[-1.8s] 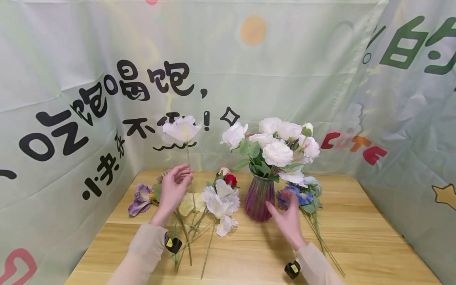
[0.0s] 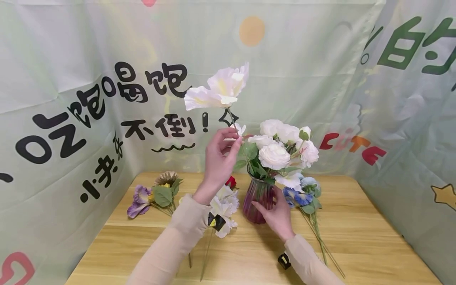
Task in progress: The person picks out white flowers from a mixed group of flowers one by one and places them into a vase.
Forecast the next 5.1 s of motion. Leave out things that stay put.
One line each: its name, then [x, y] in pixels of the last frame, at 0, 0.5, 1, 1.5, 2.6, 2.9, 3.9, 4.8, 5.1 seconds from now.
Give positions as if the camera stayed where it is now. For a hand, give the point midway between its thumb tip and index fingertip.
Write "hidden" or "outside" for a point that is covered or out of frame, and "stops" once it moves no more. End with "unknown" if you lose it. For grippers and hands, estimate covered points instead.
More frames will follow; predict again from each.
white iris stem: [223, 95] [233, 110] [236, 111] [239, 121] [243, 146] [243, 145] [247, 143] stops
left hand: [244, 136] [250, 144] [252, 146] [255, 155] [254, 170] [255, 162] [256, 161] [231, 181] [224, 184]

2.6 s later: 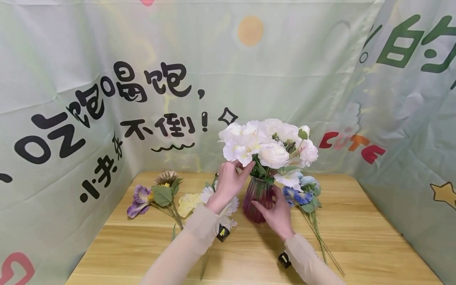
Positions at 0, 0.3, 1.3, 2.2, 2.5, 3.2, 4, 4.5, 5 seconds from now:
left hand: [254, 169] [254, 161] [255, 160] [230, 180] [224, 183] [207, 210] [207, 224] [203, 227] [203, 223]

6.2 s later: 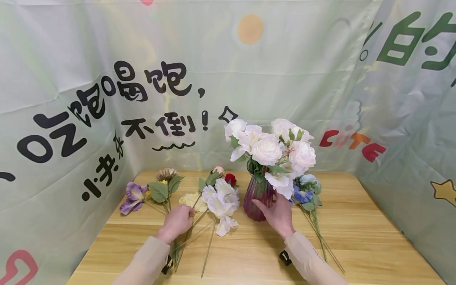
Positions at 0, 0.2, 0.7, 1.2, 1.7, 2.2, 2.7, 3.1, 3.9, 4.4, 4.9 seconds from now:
white iris stem: [224, 215] [224, 215] [223, 215] [222, 204] [217, 195] [214, 182] [218, 160] [211, 145] [223, 130] [227, 135] [227, 134]
left hand: [196, 218] [200, 215] [214, 230] [214, 227] [217, 218] [215, 203] [223, 178] [222, 161] [239, 144] [242, 153] [239, 151]

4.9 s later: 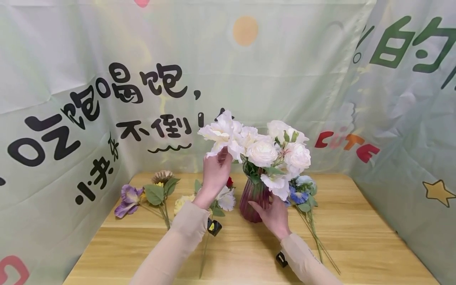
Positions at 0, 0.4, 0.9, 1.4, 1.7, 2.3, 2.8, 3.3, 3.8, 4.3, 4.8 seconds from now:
white iris stem: [223, 135] [227, 140] [231, 152] [230, 154] [230, 153] [232, 151] [236, 149] stops
left hand: [235, 153] [238, 155] [243, 163] [243, 168] [243, 168] [246, 167] [234, 175] [218, 180] [209, 197] [215, 216] [221, 220]

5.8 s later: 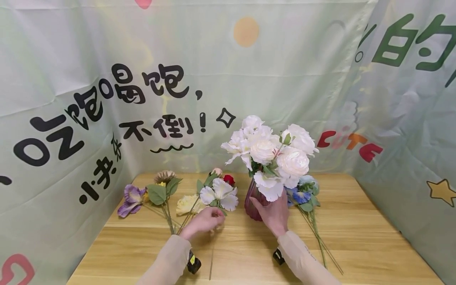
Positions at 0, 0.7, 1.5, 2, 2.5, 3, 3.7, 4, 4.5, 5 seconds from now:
white iris stem: [219, 196] [219, 195] [204, 172] [198, 150] [197, 124] [199, 114] [225, 122] [233, 130] [237, 134] [244, 139]
left hand: [228, 221] [223, 208] [217, 193] [214, 173] [220, 149] [230, 141] [244, 143] [248, 148] [245, 154] [252, 158]
right hand: [266, 190] [265, 191] [268, 193] [281, 197] [287, 197] [289, 198] [288, 201] stops

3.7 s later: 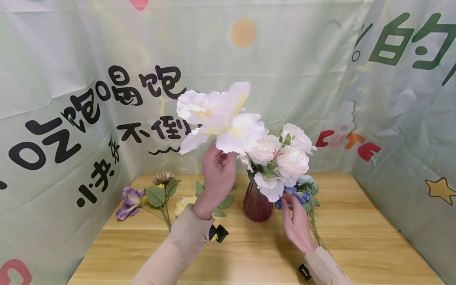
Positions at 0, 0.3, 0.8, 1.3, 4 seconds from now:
white iris stem: [221, 123] [229, 132] [233, 135] [240, 140] hidden
left hand: [242, 143] [246, 148] [243, 155] [250, 158] unknown

